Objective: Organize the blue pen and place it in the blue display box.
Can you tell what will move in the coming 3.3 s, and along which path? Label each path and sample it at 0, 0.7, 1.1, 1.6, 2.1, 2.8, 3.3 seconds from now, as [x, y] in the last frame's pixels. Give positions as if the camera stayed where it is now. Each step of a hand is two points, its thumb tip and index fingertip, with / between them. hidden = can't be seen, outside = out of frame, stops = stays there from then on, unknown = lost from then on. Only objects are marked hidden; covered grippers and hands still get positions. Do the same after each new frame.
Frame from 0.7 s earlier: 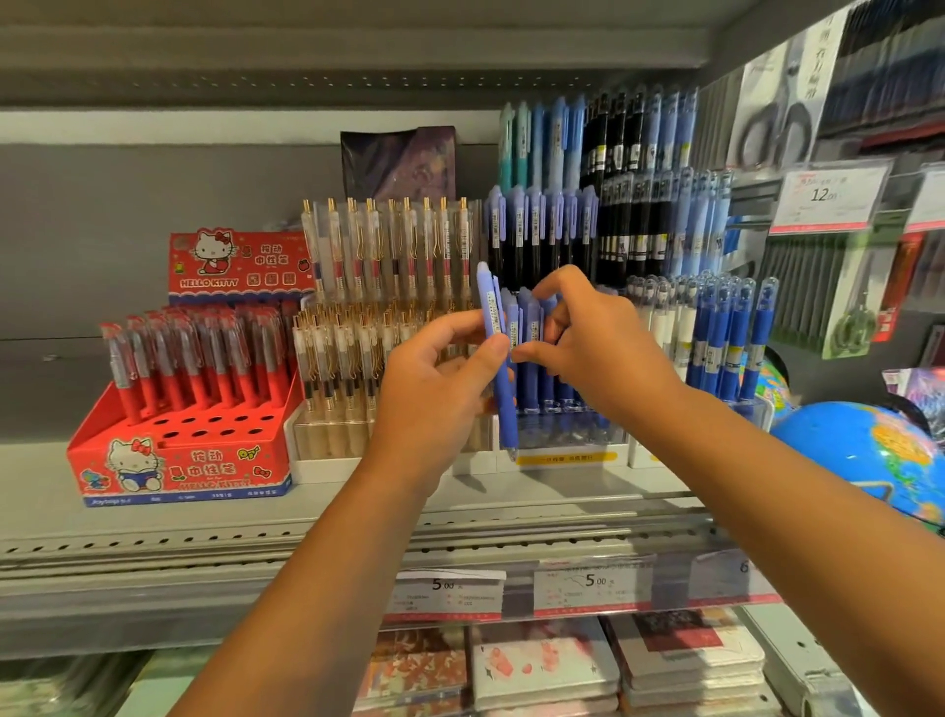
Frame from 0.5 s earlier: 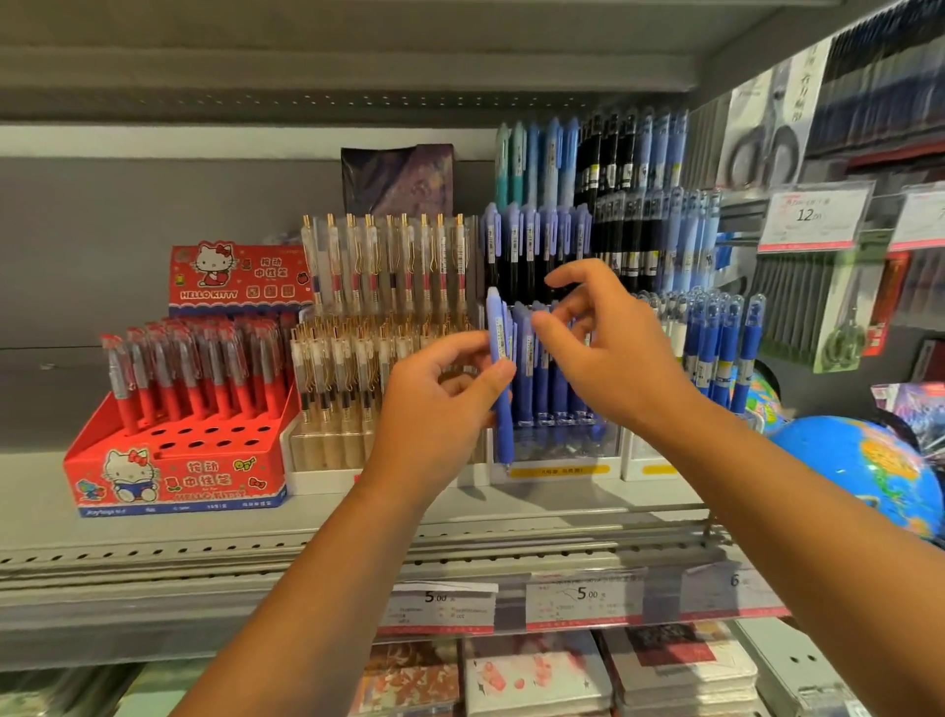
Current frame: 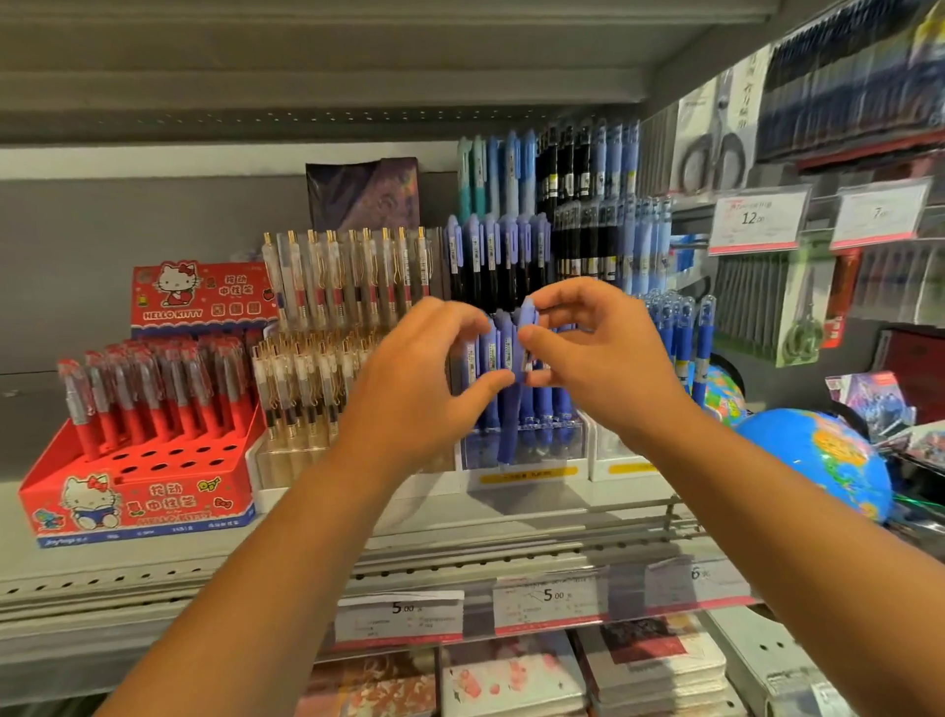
blue retractable pen: [515, 381] [513, 360] [519, 344] [507, 383] [510, 382] hidden hidden
left hand: [513, 374]/[488, 328] [499, 391]/[492, 294] [500, 397]/[489, 294] [496, 397]/[485, 298] [415, 316]/[383, 273] [272, 351]/[285, 343] [84, 391]/[49, 361]
right hand: [519, 326]/[526, 304] [524, 306]/[531, 284] [532, 291]/[537, 268] [502, 341]/[504, 319] [490, 338]/[503, 288] [371, 363]/[396, 292] [251, 417]/[237, 374]

